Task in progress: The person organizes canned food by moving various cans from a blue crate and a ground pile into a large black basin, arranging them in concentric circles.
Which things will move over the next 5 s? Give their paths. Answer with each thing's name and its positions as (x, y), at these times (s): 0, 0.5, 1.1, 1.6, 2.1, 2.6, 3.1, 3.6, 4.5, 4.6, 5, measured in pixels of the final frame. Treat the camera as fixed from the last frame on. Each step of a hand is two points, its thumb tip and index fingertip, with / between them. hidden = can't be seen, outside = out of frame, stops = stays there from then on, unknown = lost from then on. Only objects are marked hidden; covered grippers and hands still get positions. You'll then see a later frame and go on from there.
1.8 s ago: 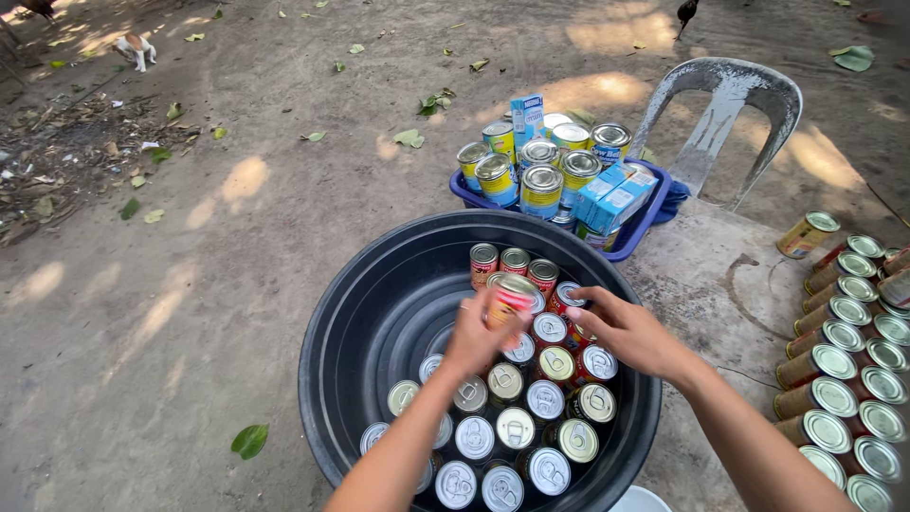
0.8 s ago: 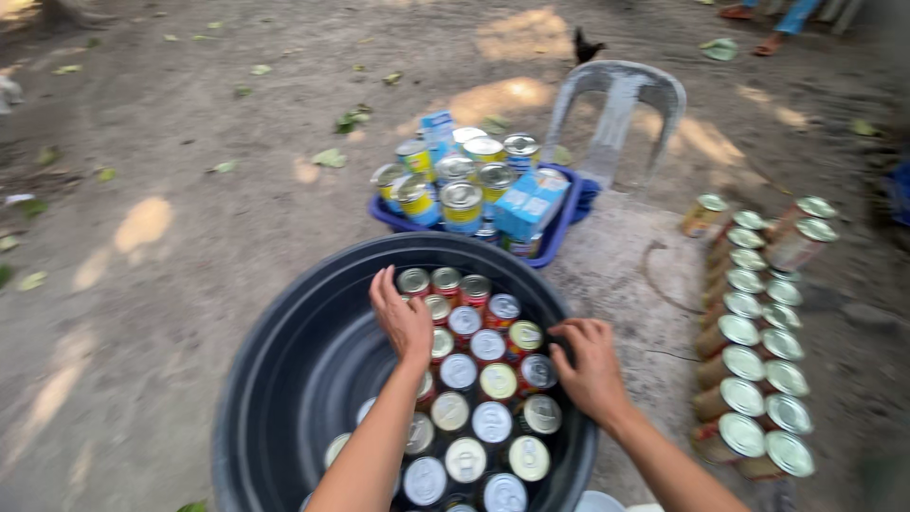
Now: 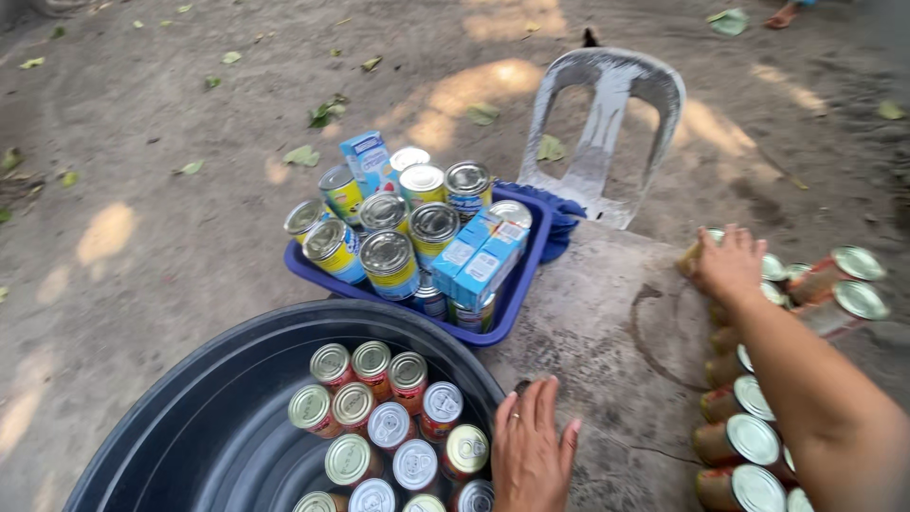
orange Holiday beef loaf can: (695, 253) (659, 288) outside (252, 467) (327, 429) (327, 430) (274, 479) stops
red Holiday carne norte can: outside outside outside outside outside outside outside outside outside outside (165, 496)
left hand: (574, 421)/(547, 378) (580, 418)/(555, 373) outside/(530, 487) (318, 451)/(268, 417) (343, 441)/(319, 406) (321, 419)/(320, 412) (396, 507)/(389, 476) outside outside outside (271, 448)/(261, 415)
right hand: (689, 262)/(702, 225) (648, 305)/(663, 272) (534, 462)/(539, 487) (479, 464)/(508, 416) (487, 466)/(511, 416) (482, 474)/(504, 419) outside/(560, 494) outside outside outside (482, 480)/(510, 433)

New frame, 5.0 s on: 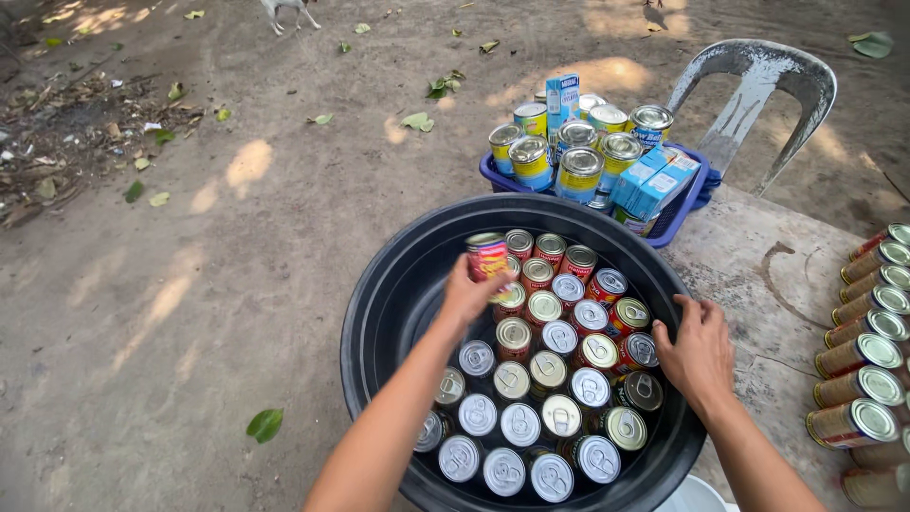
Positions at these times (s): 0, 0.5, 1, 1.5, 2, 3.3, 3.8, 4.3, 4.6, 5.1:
red Holiday carne norte can: (489, 263) (488, 245) (482, 248) (490, 246) (490, 246) (490, 246) (490, 246) (490, 240) (487, 241) (483, 232)
red Holiday carne norte can: (850, 424) (850, 424) (850, 424) (835, 415) (793, 386) (473, 266) (458, 267) (472, 278) stops
left hand: (512, 273)/(490, 260) (488, 258)/(475, 244) (470, 252)/(468, 260) (485, 249)/(473, 233) (646, 305)/(647, 282) (476, 258)/(473, 252) (471, 267)/(446, 254) (510, 254)/(485, 228) (502, 251)/(481, 228) (480, 218)/(469, 205)
right hand: (656, 324)/(684, 293) (648, 329)/(668, 303) (644, 329)/(664, 305) (831, 423)/(888, 400) (806, 384)/(867, 355) (644, 340)/(660, 318) (646, 335)/(659, 320) (641, 340)/(655, 326) stops

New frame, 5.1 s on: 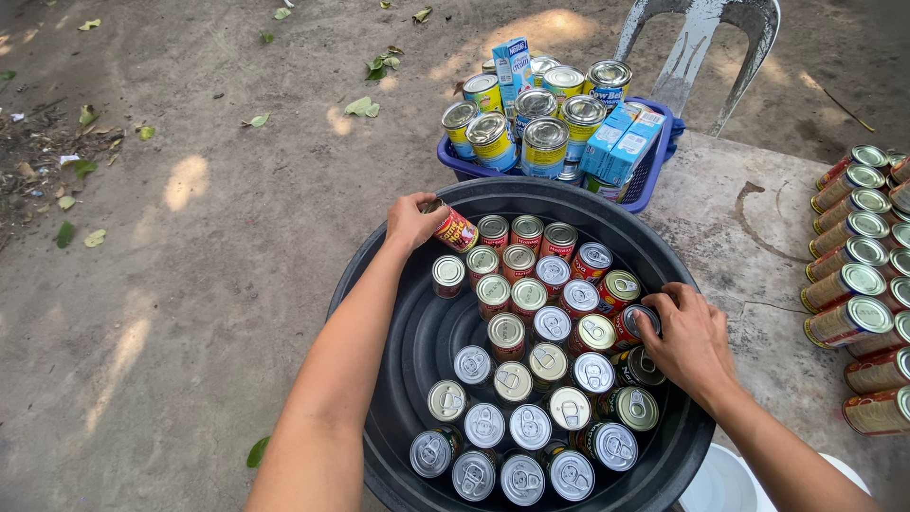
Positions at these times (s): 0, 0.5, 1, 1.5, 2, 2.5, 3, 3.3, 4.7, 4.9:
red Holiday carne norte can: (452, 228) (456, 232) (461, 245) stops
red Holiday carne norte can: (448, 274) (448, 274) (448, 274) (434, 264) (432, 266) (433, 265) (434, 262) (440, 268) (459, 210) (456, 214)
left hand: (446, 211)/(432, 197) (468, 235)/(446, 210) (469, 266)/(432, 229) (441, 265)/(415, 242) (439, 264)/(411, 246) (439, 273)/(412, 247) (441, 276)/(410, 246) (450, 274)/(419, 254) (466, 214)/(435, 194) (464, 219)/(435, 197)

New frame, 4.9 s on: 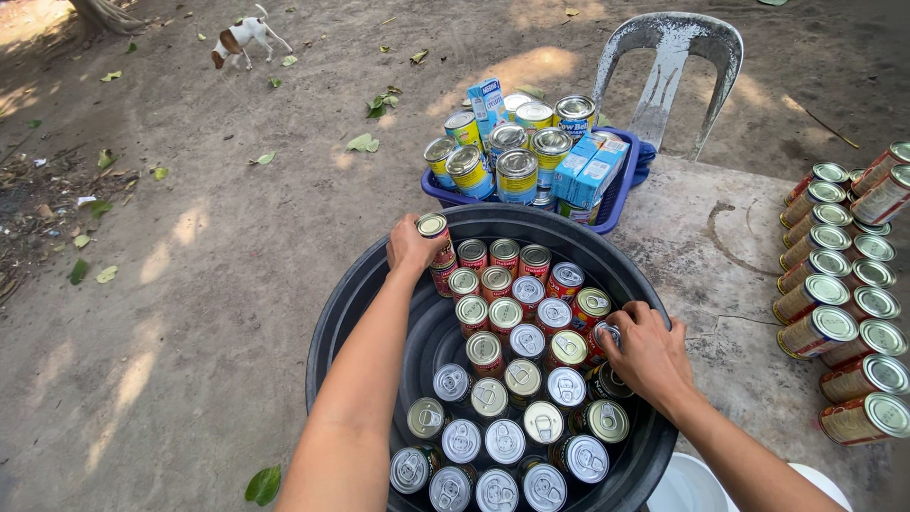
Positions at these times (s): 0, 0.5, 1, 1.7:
red Holiday carne norte can: (435, 236) (428, 233) (435, 294) (437, 302)
left hand: (446, 241)/(419, 221) (439, 235)/(410, 216) (446, 303)/(420, 281) (536, 292)/(512, 251)
right hand: (601, 332)/(611, 321) (603, 332)/(613, 321) (598, 332)/(609, 321) (853, 401)/outside

